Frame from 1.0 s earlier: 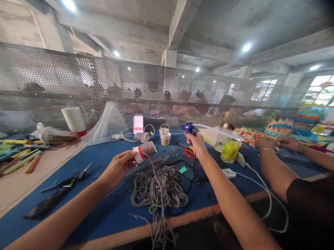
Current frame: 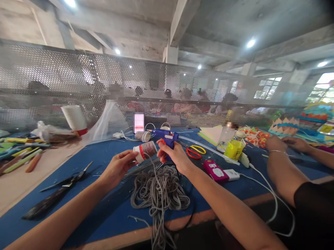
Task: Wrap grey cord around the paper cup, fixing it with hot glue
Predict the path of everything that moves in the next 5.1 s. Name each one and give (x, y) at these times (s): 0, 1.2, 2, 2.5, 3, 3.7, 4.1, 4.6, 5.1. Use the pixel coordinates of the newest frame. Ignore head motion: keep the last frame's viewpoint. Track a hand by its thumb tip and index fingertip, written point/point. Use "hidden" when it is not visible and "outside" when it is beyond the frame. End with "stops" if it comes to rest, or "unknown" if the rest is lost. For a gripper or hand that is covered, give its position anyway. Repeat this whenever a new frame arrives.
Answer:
paper cup partly wrapped in grey cord: (145, 151) (141, 147) stops
blue hot glue gun: (166, 138) (161, 150) (159, 154) stops
right hand: (162, 144)/(159, 145) (156, 159)/(157, 158) (155, 160)/(158, 161) (155, 161)/(159, 162) stops

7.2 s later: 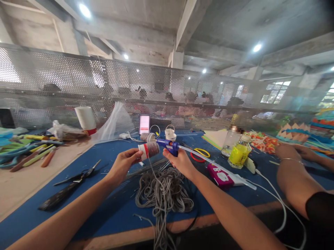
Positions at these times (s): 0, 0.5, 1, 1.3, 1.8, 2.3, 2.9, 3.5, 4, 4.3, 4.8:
paper cup partly wrapped in grey cord: (149, 149) (147, 149) (143, 145) (144, 147) (148, 148) (149, 148) (152, 153) (157, 160) (158, 162) stops
blue hot glue gun: (170, 146) (188, 141) (199, 138) (194, 143) (192, 148) stops
left hand: (143, 152)/(146, 151) (141, 150)/(143, 150) (138, 148)/(139, 147) (139, 149)/(141, 148) (141, 151)/(144, 149) (144, 153)/(147, 149) (148, 157)/(150, 155) (152, 162)/(155, 161) (152, 164)/(155, 164) stops

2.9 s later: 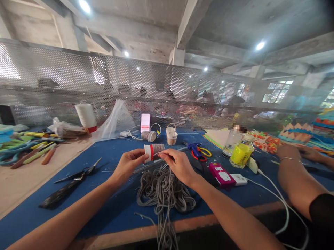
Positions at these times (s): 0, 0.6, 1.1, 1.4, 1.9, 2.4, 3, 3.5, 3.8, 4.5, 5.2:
paper cup partly wrapped in grey cord: (154, 151) (158, 159) (159, 161) (159, 162) (160, 162) (160, 162) (160, 163) stops
left hand: (150, 155)/(152, 154) (153, 160)/(156, 160) (154, 162)/(156, 163) (154, 163)/(156, 164) (154, 164)/(157, 164) (154, 163)/(157, 164) (154, 163)/(155, 166) stops
right hand: (162, 155)/(159, 157) (164, 152)/(161, 151) (165, 150)/(163, 151) (166, 150)/(163, 151) (166, 149)/(164, 151) (166, 149)/(164, 151) (166, 150)/(164, 152) (165, 150)/(165, 153) (165, 151)/(164, 154) stops

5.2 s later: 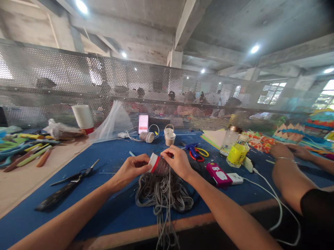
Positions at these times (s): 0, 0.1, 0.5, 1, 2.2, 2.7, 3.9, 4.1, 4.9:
paper cup partly wrapped in grey cord: (159, 165) (159, 165) (159, 165) (159, 165) (155, 155) (152, 157) (150, 150) stops
blue hot glue gun: (191, 149) (191, 149) (191, 149) (191, 149) (191, 149) (191, 149) (193, 145) (193, 145) (178, 137)
left hand: (152, 166)/(154, 168) (153, 166)/(154, 168) (153, 166)/(154, 168) (153, 166)/(155, 168) (145, 155)/(150, 158) (146, 155)/(146, 161) (142, 152)/(145, 154) stops
right hand: (162, 154)/(162, 156) (162, 154)/(162, 156) (162, 154)/(162, 157) (162, 154)/(162, 157) (161, 156)/(161, 148) (157, 162)/(160, 147) unknown

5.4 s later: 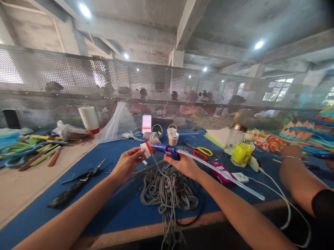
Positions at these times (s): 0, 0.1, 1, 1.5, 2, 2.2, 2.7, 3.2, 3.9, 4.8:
right hand: (166, 158)/(166, 157) (165, 159)/(165, 157) (165, 159)/(166, 158) (165, 160)/(167, 158) (165, 160)/(169, 160) stops

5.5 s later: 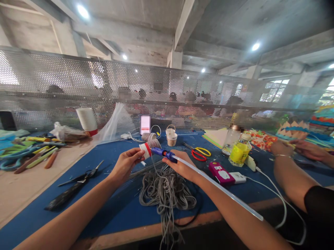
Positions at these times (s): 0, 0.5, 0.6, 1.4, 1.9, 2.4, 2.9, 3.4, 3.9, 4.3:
paper cup partly wrapped in grey cord: (149, 148) (150, 149) (150, 149) (150, 148) (148, 148) (150, 148) (150, 148) (152, 148) (155, 153) (156, 157)
blue hot glue gun: (165, 154) (165, 153) (165, 153) (184, 138) (203, 134) (196, 143) (190, 146) (195, 149) stops
left hand: (145, 151)/(146, 152) (146, 152)/(147, 152) (146, 152)/(147, 152) (144, 151)/(145, 151) (143, 150)/(144, 150) (144, 151)/(145, 151) (145, 152)/(147, 151) (146, 152)/(148, 151) (149, 156)/(152, 156) (151, 157)/(152, 160)
right hand: (164, 160)/(170, 162) (164, 160)/(171, 162) (165, 159)/(171, 162) (181, 142)/(181, 139) (201, 142)/(206, 133) (198, 150)/(199, 142) (187, 146)/(187, 145) (159, 165)/(155, 165) (163, 155)/(160, 154) (159, 151)/(157, 150)

